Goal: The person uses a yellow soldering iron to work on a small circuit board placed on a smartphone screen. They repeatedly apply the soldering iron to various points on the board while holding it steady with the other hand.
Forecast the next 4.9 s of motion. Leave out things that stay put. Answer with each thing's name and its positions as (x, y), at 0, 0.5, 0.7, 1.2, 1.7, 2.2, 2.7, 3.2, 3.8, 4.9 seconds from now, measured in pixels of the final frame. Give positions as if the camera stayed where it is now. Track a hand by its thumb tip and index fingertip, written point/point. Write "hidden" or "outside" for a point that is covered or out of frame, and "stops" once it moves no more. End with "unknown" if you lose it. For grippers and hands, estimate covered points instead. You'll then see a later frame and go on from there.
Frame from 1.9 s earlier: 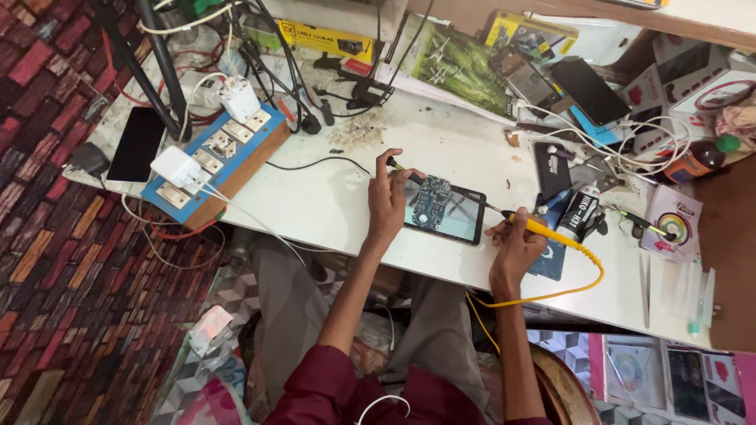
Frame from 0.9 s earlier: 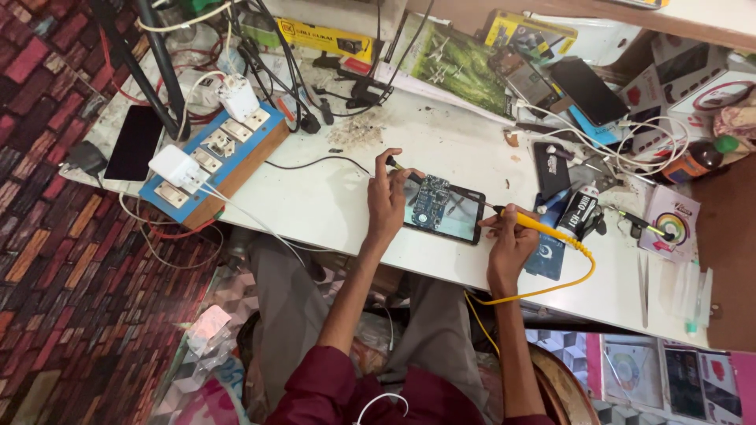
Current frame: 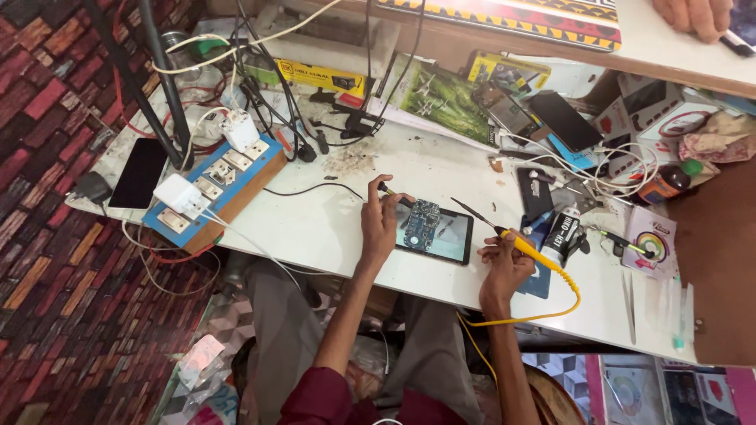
right hand: (512, 234)/(508, 232) (508, 231)/(504, 229) (502, 231)/(495, 231) (497, 229)/(490, 232) (498, 227)/(491, 230) (500, 226)/(493, 228) (501, 224)/(493, 227) (508, 225)/(499, 229) (509, 223)/(500, 225) (518, 225)/(512, 230)

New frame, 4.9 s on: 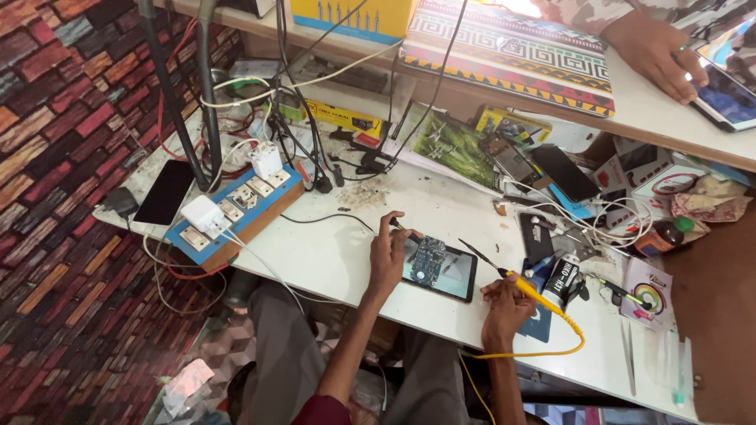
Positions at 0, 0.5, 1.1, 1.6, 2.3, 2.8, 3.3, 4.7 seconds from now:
yellow soldering iron: (524, 286) (521, 284) (520, 282) (514, 283) (519, 287) (522, 290) (516, 291) (511, 294)
right hand: (512, 274)/(507, 278) (509, 275)/(509, 275) (510, 273)/(512, 269) (505, 273)/(504, 265) (512, 276)/(508, 268) (523, 280)/(507, 269) (506, 277)/(493, 276) (498, 277)/(491, 280)

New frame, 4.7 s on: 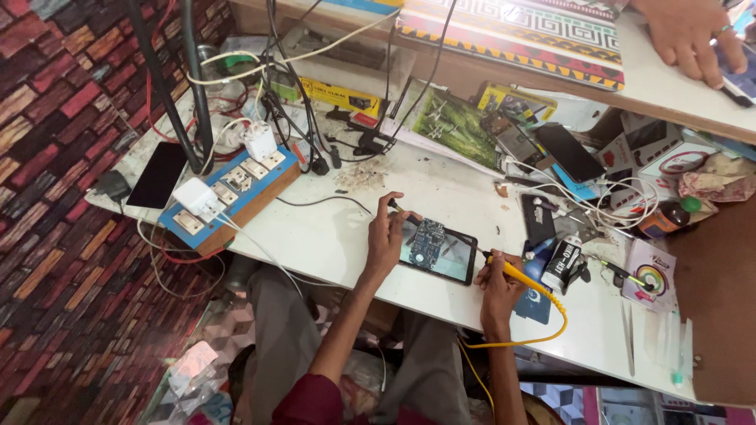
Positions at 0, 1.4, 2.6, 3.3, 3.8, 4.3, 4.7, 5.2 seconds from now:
yellow soldering iron: (512, 270) (513, 231) (516, 275) (508, 269) stops
right hand: (499, 254)/(492, 257) (494, 221)/(498, 237) (508, 258)/(499, 259) (495, 252)/(490, 258) stops

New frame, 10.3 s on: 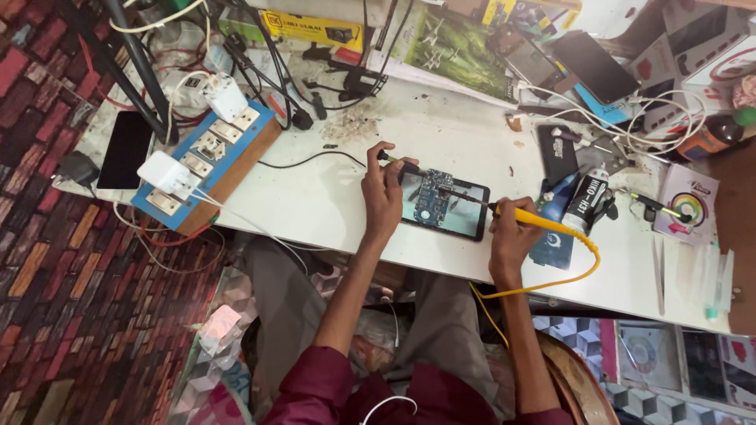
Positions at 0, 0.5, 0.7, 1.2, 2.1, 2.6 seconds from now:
yellow soldering iron: (523, 216) (531, 221) (527, 231) (520, 226) (522, 225) (530, 237)
right hand: (505, 198)/(503, 208) (518, 198)/(512, 207) (514, 209)/(508, 217) (507, 206)/(502, 217) (509, 206)/(503, 218) (518, 215)/(515, 228)

